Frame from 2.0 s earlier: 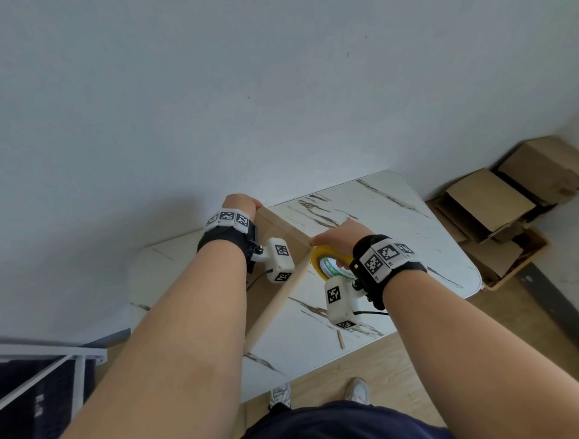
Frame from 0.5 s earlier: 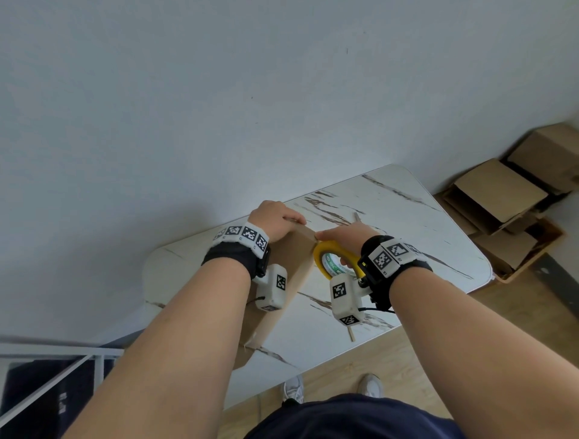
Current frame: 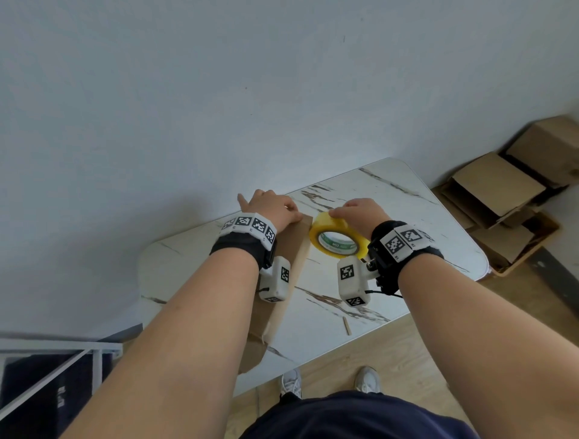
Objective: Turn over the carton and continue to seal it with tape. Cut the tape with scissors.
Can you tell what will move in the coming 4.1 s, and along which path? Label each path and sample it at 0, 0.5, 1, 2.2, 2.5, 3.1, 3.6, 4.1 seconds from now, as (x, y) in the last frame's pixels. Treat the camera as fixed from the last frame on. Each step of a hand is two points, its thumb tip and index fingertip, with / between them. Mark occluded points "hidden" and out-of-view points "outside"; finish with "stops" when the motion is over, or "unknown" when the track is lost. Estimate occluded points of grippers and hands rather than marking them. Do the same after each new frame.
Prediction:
yellow tape roll: (338, 237) (324, 215) (321, 218) (307, 205) stops
black-handled scissors: hidden hidden hidden (354, 207) (328, 195) (315, 229) (304, 225) (309, 228)
left hand: (300, 213)/(296, 214) (284, 203)/(298, 203) (289, 201)/(297, 203) (288, 200)/(293, 202) (274, 199)/(278, 199) (272, 204)/(264, 195) (274, 207)/(260, 187) (273, 190)/(278, 185)
right hand: (330, 210)/(336, 219) (313, 197)/(315, 200) (313, 198)/(313, 199) (352, 228)/(353, 230) (326, 218)/(327, 221) (306, 224)/(319, 255) (290, 230)/(308, 250) (296, 229)/(311, 251)

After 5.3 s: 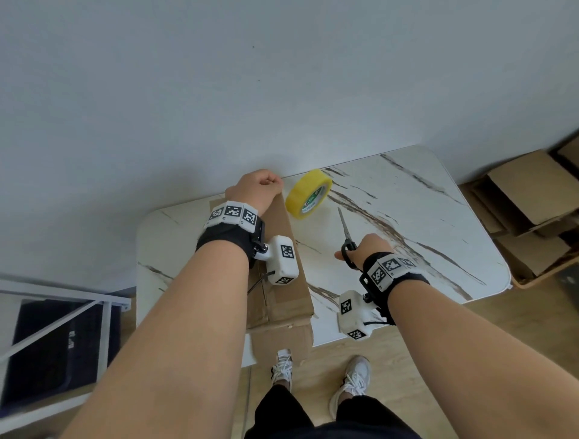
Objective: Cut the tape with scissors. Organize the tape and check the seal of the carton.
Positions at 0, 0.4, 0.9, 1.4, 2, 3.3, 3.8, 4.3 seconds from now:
yellow tape roll: (309, 193) (309, 193) (309, 193) (309, 193) (309, 193) (315, 185) (362, 197) (405, 218)
left hand: (279, 183)/(281, 184) (283, 187)/(282, 195) (282, 190)/(283, 193) (231, 198)/(220, 177) (228, 208)/(225, 194) (270, 190)/(283, 172) (322, 201)/(345, 163) (339, 205)/(356, 191)
right hand: (338, 253)/(361, 260) (349, 253)/(358, 263) (354, 252)/(355, 261) (288, 184)/(287, 183) (283, 198)/(283, 204) (335, 192)/(327, 175) (349, 192)/(368, 181) (400, 220)/(401, 221)

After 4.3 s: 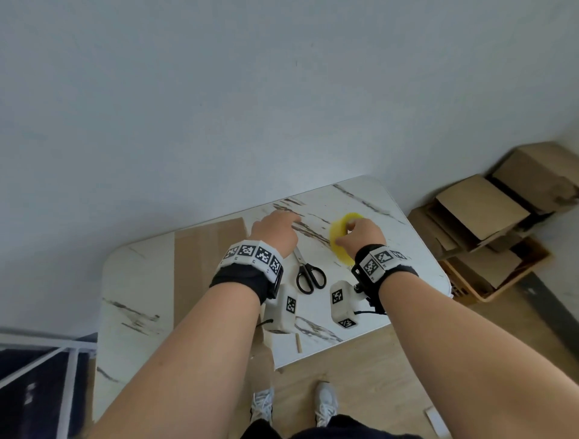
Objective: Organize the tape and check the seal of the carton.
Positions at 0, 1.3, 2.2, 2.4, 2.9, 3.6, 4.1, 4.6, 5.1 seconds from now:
brown cardboard carton: (217, 294) (223, 303) (206, 291) (211, 265) (195, 240) (202, 272) (208, 249) (194, 260) (199, 258)
left hand: (284, 231)/(301, 217) (181, 286)/(170, 298) (142, 289)/(151, 310) (134, 294)/(137, 292) (136, 289)/(140, 267) (149, 299)/(154, 293) (158, 301)/(162, 308) (128, 285)/(107, 253) (131, 280)/(138, 264)
right hand: (343, 240)/(344, 241) (231, 245)/(232, 220) (227, 247)/(253, 234) (238, 239)/(278, 230) (239, 243)/(253, 215) (250, 268)/(250, 270) (250, 277)/(258, 268) (254, 239)/(251, 209) (247, 245)/(232, 229)

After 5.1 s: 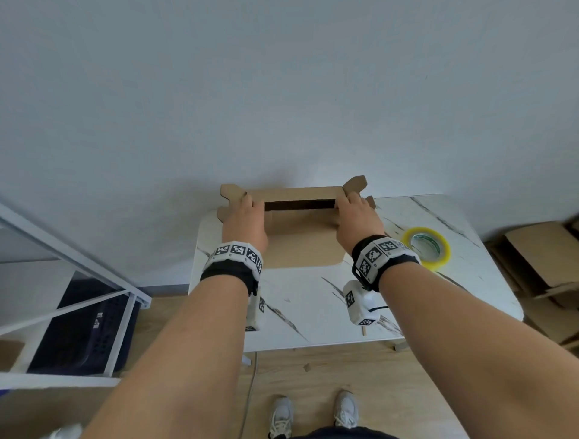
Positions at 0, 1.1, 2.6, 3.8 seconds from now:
brown cardboard carton: (299, 226) (297, 224) (263, 196) (263, 194)
yellow tape roll: (425, 249) (425, 249) (425, 249) (415, 227)
black-handled scissors: (369, 246) (369, 246) hidden (391, 226)
left hand: (252, 228)/(259, 217) (240, 231)/(259, 232) (260, 199)/(272, 178) (368, 254)/(373, 248)
right hand: (350, 222)/(339, 206) (343, 191)/(343, 199) (359, 212)/(355, 193) (421, 245)/(406, 237)

